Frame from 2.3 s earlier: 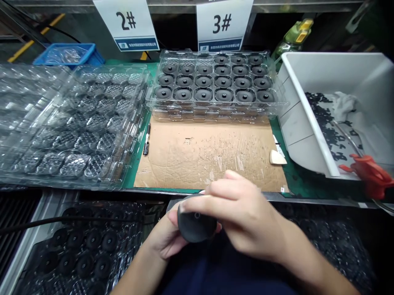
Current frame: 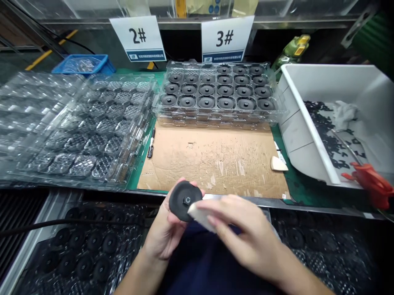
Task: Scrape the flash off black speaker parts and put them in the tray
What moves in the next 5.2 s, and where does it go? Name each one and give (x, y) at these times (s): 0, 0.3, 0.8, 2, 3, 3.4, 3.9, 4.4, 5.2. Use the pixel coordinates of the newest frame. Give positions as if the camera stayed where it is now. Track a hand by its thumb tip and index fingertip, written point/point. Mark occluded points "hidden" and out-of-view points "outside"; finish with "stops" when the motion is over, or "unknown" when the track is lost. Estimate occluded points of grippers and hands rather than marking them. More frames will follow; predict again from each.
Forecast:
black round speaker part: (186, 201) (193, 203) (189, 201) (192, 207) (196, 230) (192, 210) (204, 200) (205, 226) (198, 240)
white wedge-shaped sponge: (202, 215) (219, 197) (181, 216) (184, 216) (169, 215) (216, 170) stops
left hand: (183, 213)/(185, 182) (186, 216)/(190, 183) (184, 209)/(189, 180) (192, 217)/(195, 188) (190, 228)/(203, 196) (171, 209)/(198, 190) (210, 217)/(180, 176) (213, 249)/(194, 178) (203, 252)/(196, 244)
right hand: (206, 223)/(188, 211) (228, 211)/(219, 185) (200, 218)/(182, 205) (194, 230)/(177, 219) (202, 223)/(176, 218) (224, 174)/(220, 163) (224, 193)/(220, 181) (218, 236)/(208, 224) (244, 188)/(240, 185)

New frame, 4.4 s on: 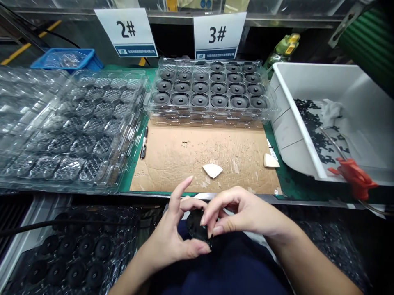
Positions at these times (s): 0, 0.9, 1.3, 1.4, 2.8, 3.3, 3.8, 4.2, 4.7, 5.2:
black round speaker part: (200, 227) (194, 241) (25, 251) (12, 252) hidden hidden hidden hidden hidden hidden
black round speaker part: hidden hidden hidden hidden (81, 175) (81, 175) (81, 172) (84, 171) (150, 176) (165, 180)
left hand: (208, 250)/(189, 179) (198, 254)/(192, 244) unknown
right hand: (213, 236)/(203, 225) (239, 186)/(235, 184) (228, 170)/(222, 170) (228, 170)/(222, 170) (221, 171)/(222, 169) (226, 171)/(221, 170) (226, 171)/(222, 169) (227, 172)/(223, 170) (219, 174)/(214, 170) (160, 184)/(166, 197)

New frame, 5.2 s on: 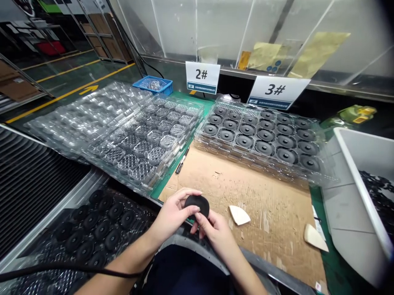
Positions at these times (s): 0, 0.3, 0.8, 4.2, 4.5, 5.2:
white wedge-shaped sponge: (239, 216) (239, 216) (239, 216) hidden (235, 212) (254, 212)
black round speaker part: (197, 206) (199, 207) (186, 196) (141, 168) stops
black round speaker part: hidden hidden hidden hidden (225, 177) (235, 205)
left hand: (198, 209)/(200, 195) (201, 207)/(201, 193) (185, 194)/(184, 183) unknown
right hand: (196, 212)/(193, 225) (195, 213)/(196, 227) (195, 227)/(193, 234) unknown

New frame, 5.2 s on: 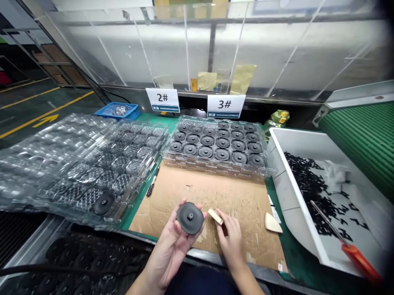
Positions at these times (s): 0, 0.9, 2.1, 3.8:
white wedge-shaped sponge: (215, 216) (182, 224) (200, 244) (194, 236)
black round speaker part: (190, 217) (193, 224) (203, 265) (200, 229)
left hand: (176, 216)/(183, 197) (187, 239)/(194, 217) (204, 247)/(216, 269) (196, 242)/(196, 217)
right hand: (220, 223)/(216, 211) (197, 235)/(187, 220) (203, 253)/(191, 253) (206, 245)/(195, 229)

